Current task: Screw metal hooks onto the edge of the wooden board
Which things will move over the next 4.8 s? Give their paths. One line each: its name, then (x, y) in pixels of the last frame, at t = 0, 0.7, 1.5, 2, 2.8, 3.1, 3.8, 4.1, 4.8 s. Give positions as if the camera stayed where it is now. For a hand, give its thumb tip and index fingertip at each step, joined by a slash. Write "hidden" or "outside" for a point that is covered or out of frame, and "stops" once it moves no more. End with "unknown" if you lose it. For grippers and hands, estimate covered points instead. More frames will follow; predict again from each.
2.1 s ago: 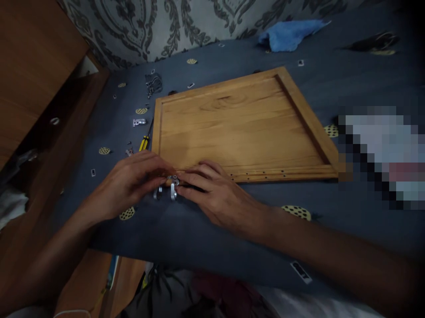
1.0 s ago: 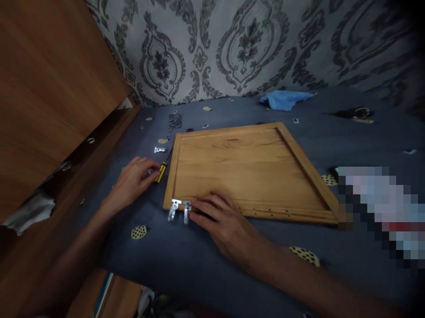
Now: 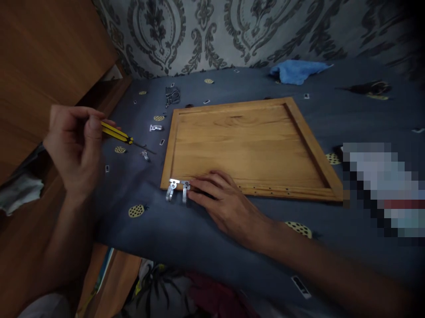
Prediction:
yellow and black screwdriver: (124, 138) (141, 155) (155, 156) (172, 162) (184, 160) stops
left hand: (99, 113)/(103, 114) (118, 126)/(126, 129) (146, 146)/(138, 147) (163, 182)/(173, 176) (174, 205)/(176, 179) (174, 204)/(177, 180) (175, 184)/(177, 169) (191, 206)/(189, 182) (193, 205)/(191, 185)

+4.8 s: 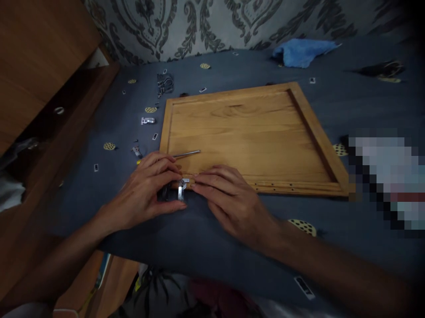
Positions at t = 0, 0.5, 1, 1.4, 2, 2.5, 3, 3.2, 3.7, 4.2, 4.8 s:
yellow and black screwdriver: (175, 156) (175, 156) (175, 156) (175, 156) (175, 156) (175, 156) (168, 159) (166, 159) (156, 149) (122, 129) (153, 149)
left hand: (189, 206)/(187, 183) (190, 204)/(185, 184) (188, 207)/(185, 183) (181, 181)/(185, 181) (184, 179)/(183, 182) (185, 178)/(181, 185) (169, 169)/(171, 161) (157, 166)/(158, 159) (150, 151)/(150, 149) (101, 96)/(90, 85) (148, 125)/(135, 117)
right hand: (204, 193)/(182, 190) (199, 197)/(180, 191) (195, 197)/(179, 192) (195, 194)/(181, 192) (191, 196)/(181, 192) (192, 196)/(180, 190) stops

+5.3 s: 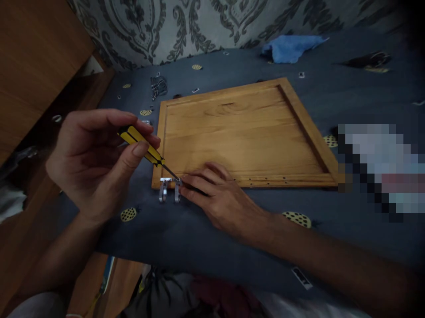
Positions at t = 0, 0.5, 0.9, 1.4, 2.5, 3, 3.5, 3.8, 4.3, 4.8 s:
yellow and black screwdriver: (149, 153) (155, 152) (161, 148) (159, 146) (156, 148) stops
left hand: (151, 139)/(135, 116) (162, 155)/(141, 117) (170, 153)/(160, 102) (174, 149)/(162, 100) (173, 152)/(160, 105) (176, 159)/(159, 115) (167, 148)/(157, 108) (165, 147)/(159, 103) (161, 143)/(154, 105) (162, 150)/(157, 107)
right hand: (190, 193)/(177, 191) (191, 194)/(177, 191) (191, 195)/(176, 191) (192, 195)/(176, 192) (191, 195)/(175, 186) (196, 196)/(174, 185) stops

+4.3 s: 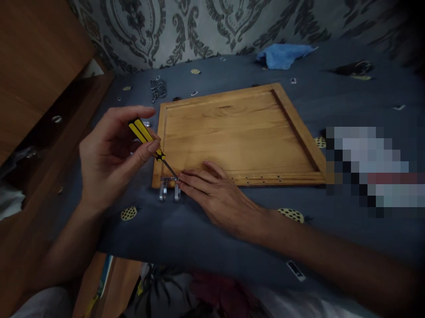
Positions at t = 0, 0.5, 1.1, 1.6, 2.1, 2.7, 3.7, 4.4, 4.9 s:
left hand: (162, 142)/(158, 106) (164, 149)/(160, 107) (174, 161)/(152, 109) (176, 159)/(164, 108) (174, 159)/(164, 112) (175, 164)/(171, 107) (176, 164)/(171, 110) (175, 160)/(170, 112) (172, 161)/(170, 112)

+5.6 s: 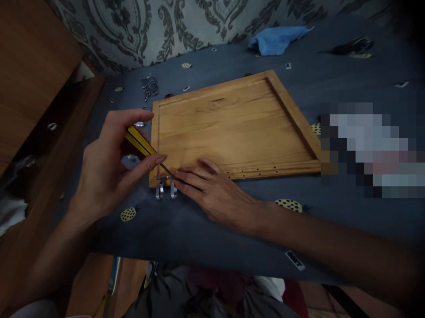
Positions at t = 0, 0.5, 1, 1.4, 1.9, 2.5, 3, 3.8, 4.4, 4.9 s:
yellow and black screwdriver: (148, 151) (149, 151) (149, 153) (149, 150) (150, 149) (150, 148) (149, 150) (151, 152) (152, 151) (117, 145)
left hand: (166, 159)/(156, 114) (165, 160)/(156, 113) (165, 160)/(159, 118) (169, 160)/(154, 107) (168, 160)/(156, 112) (167, 155)/(158, 113) (168, 156)/(159, 114) (162, 160)/(160, 111) (166, 160)/(162, 112) (143, 149)/(103, 83)

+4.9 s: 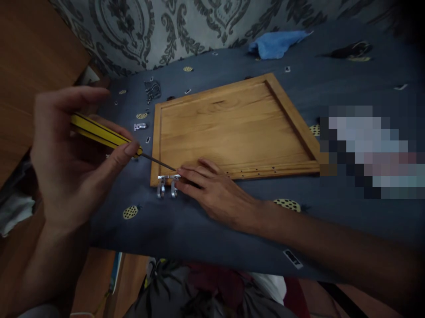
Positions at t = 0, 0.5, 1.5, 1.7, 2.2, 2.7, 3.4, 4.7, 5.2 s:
yellow and black screwdriver: (123, 144) (165, 156) (183, 144) (177, 143) (175, 150) (165, 153) (161, 156) (160, 155) (157, 145)
left hand: (146, 148)/(111, 88) (180, 159)/(175, 120) (184, 199)/(174, 181) stops
right hand: (193, 190)/(173, 185) (176, 180)/(168, 146) (166, 146)/(183, 142) (161, 149)/(173, 142) (162, 159)/(173, 153) (152, 168)/(159, 160) (143, 168)/(164, 166) (143, 167)/(163, 164) (137, 160)/(160, 156)

